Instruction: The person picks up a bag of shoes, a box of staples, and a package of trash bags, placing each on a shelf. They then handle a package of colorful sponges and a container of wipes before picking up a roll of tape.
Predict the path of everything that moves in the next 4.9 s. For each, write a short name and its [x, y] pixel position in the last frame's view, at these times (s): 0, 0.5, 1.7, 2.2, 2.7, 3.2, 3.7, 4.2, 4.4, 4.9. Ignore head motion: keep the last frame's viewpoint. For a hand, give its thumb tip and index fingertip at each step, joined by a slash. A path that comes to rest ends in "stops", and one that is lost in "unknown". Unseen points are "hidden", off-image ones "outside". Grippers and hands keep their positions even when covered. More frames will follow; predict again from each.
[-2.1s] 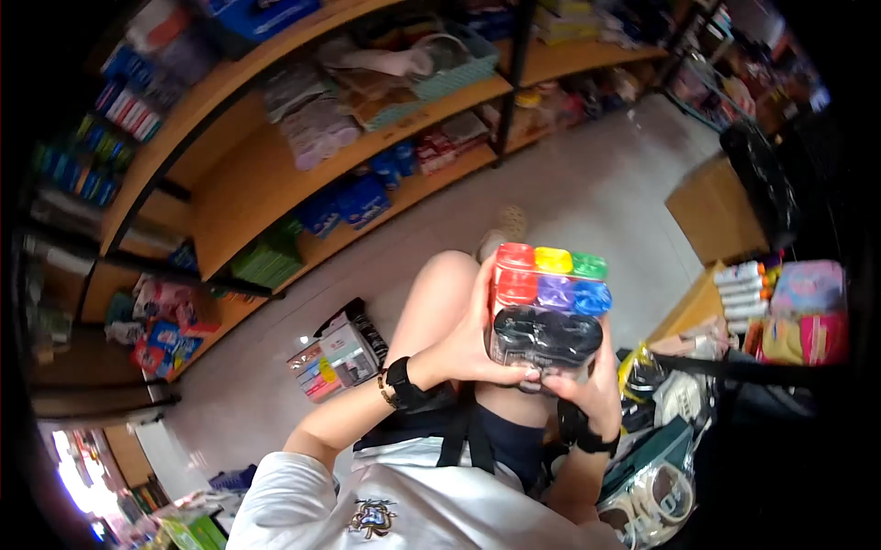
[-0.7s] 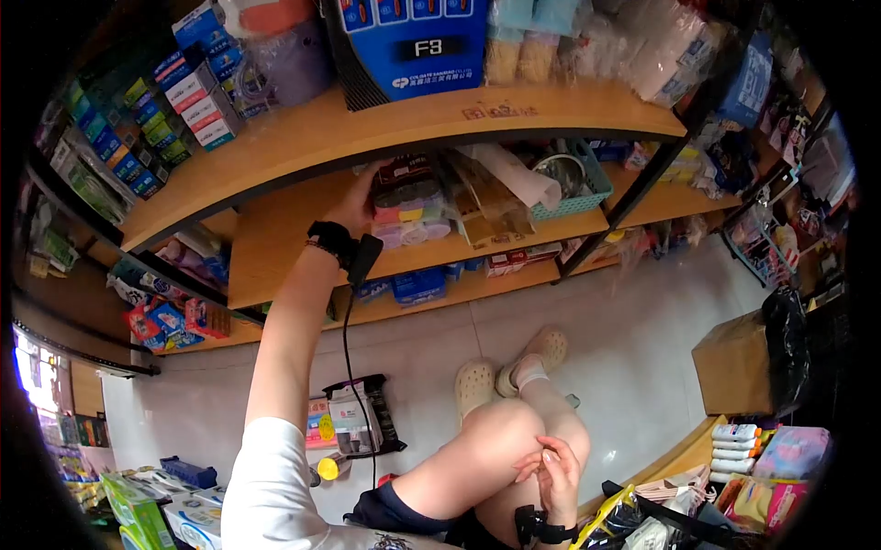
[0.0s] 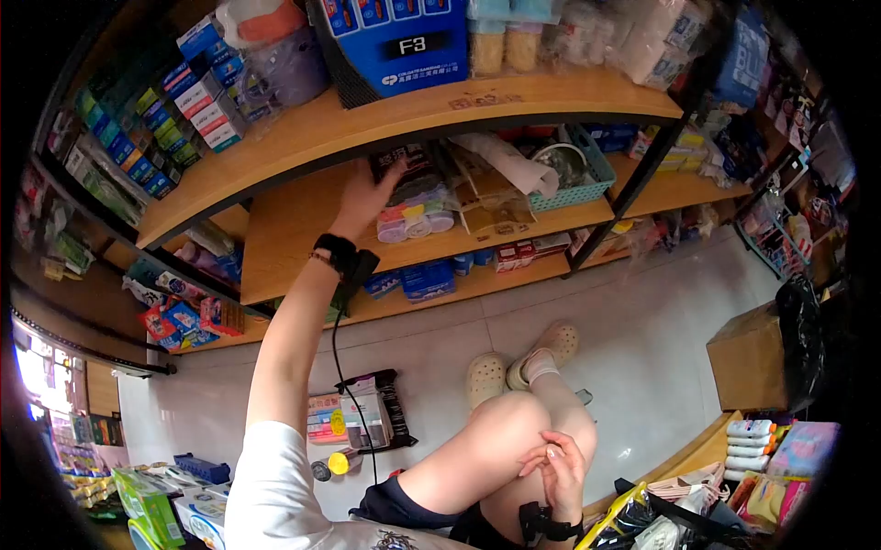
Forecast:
left hand: [402, 164]/[374, 148] [407, 207]/[391, 148] [354, 236]/[352, 258] outside unknown
right hand: [553, 450]/[544, 435] [549, 447]/[539, 432] [544, 448]/[533, 432] outside unknown

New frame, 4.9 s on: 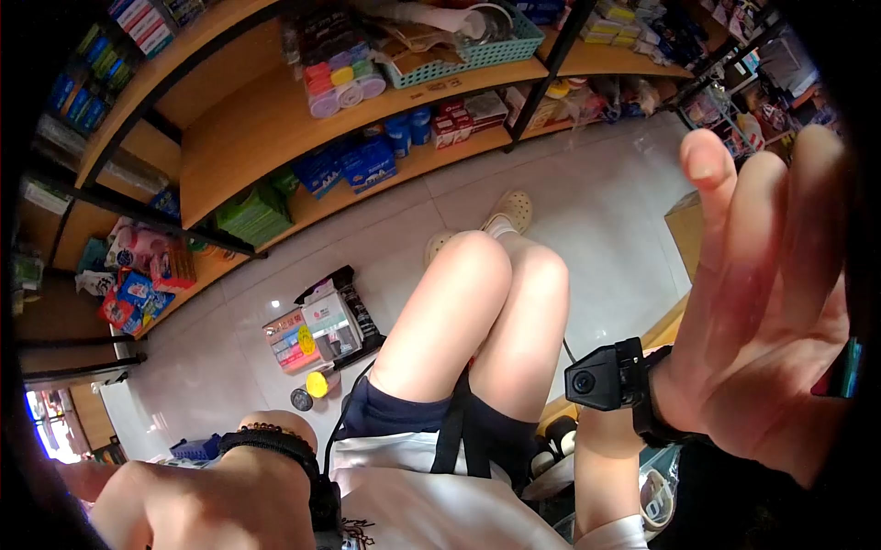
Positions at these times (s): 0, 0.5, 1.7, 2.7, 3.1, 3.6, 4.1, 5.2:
stack of black and white plastic packages: [337, 318] [337, 318] [337, 318] [337, 318] [337, 318] [356, 305] [363, 305] [365, 296]

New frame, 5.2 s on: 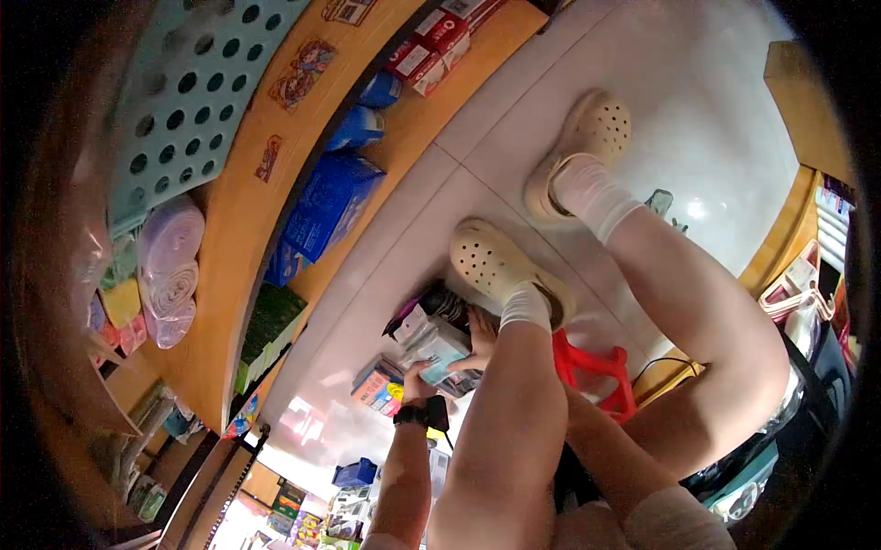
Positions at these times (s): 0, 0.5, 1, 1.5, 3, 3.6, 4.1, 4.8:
stack of black and white plastic packages: [440, 344] [427, 382] [395, 428] [417, 480] [384, 493] hidden hidden [215, 495]
left hand: [423, 364]/[428, 359] [416, 409]/[422, 401] [398, 448]/[409, 432] [424, 499]/[382, 458] unknown
right hand: [458, 372]/[463, 326] [441, 415]/[442, 354] [434, 465]/[423, 413] [456, 540]/[439, 478] [472, 519]/[452, 516] [469, 531]/[443, 504] unknown

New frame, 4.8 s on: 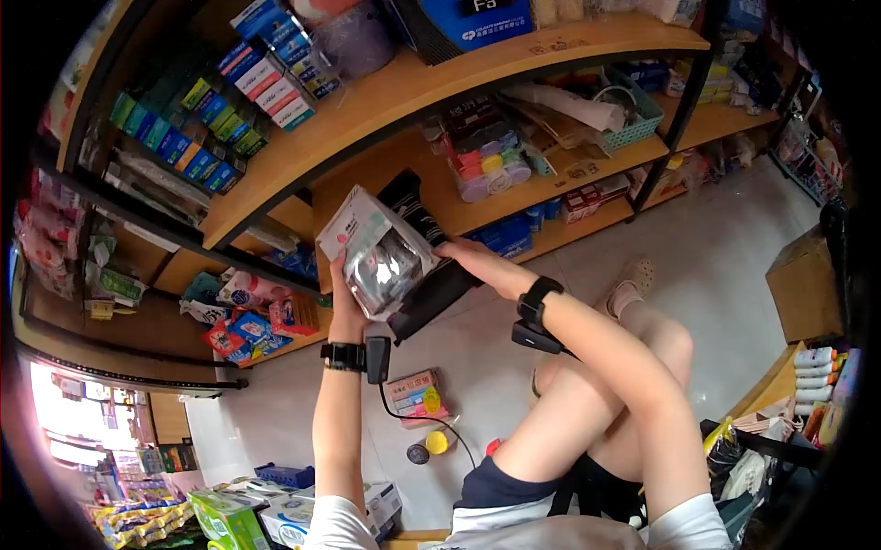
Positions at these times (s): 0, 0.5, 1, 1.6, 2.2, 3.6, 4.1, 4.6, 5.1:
stack of black and white plastic packages: [390, 256] [396, 204] [395, 199] [404, 182] [408, 170] stops
left hand: [341, 251]/[367, 240] [343, 197]/[366, 197] [408, 265]/[382, 231] [408, 232]/[385, 209] [406, 205]/[374, 182] [393, 177]/[373, 175] [431, 205]/[374, 184] stops
right hand: [437, 249]/[435, 252] [445, 249]/[451, 210] [449, 238]/[453, 207] [449, 222]/[438, 193] [444, 208]/[439, 168] [497, 253]/[486, 212] [523, 290]/[513, 253] [550, 276]/[553, 256] [537, 274]/[538, 257]

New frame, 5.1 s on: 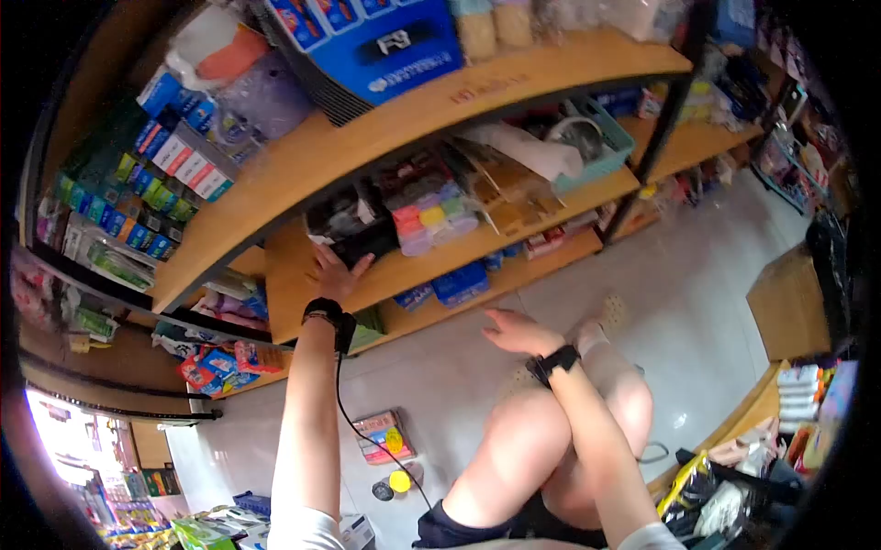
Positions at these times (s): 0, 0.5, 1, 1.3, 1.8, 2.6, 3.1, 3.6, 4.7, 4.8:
left hand: [369, 260]/[316, 242] [551, 460]/[552, 427] [563, 492]/[555, 488] [586, 546]/[597, 525] [574, 514]/[594, 492] outside outside [523, 546]/[495, 546] [400, 479]/[384, 472] [402, 477]/[388, 471]
right hand: [485, 332]/[488, 311] [588, 249]/[577, 229] [573, 367]/[568, 364] [590, 366]/[587, 360] [585, 373]/[581, 365] [583, 377]/[578, 370] [581, 371]/[576, 364] [576, 379]/[571, 370] [561, 374]/[555, 365] [554, 376]/[548, 368]

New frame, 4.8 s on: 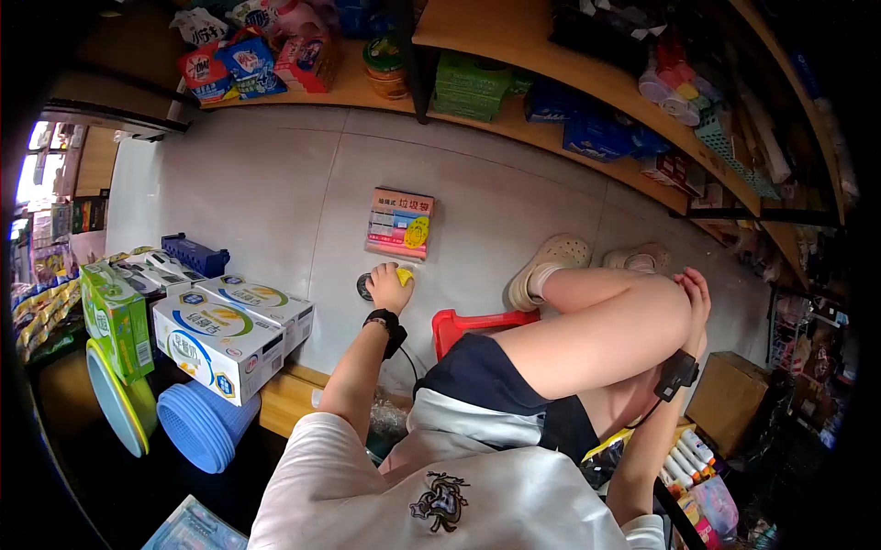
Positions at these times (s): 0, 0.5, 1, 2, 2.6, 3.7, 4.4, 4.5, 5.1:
orange and pink trash bag package: [399, 224] [399, 224] [400, 223] [412, 212] [351, 149] outside outside outside outside
left hand: [410, 282]/[395, 267] [380, 263]/[366, 254] [392, 236]/[369, 232] [400, 226]/[389, 230] [335, 198]/[324, 184] outside [518, 25]/outside [518, 32]/outside [476, 6]/outside
right hand: [689, 280]/[688, 270] [664, 278]/[660, 270] [650, 311]/[653, 305] [646, 280]/[645, 269] [675, 261]/[667, 240] [666, 281]/[669, 271] [663, 280]/[666, 269] [663, 279]/[667, 269] [656, 279]/[660, 265]

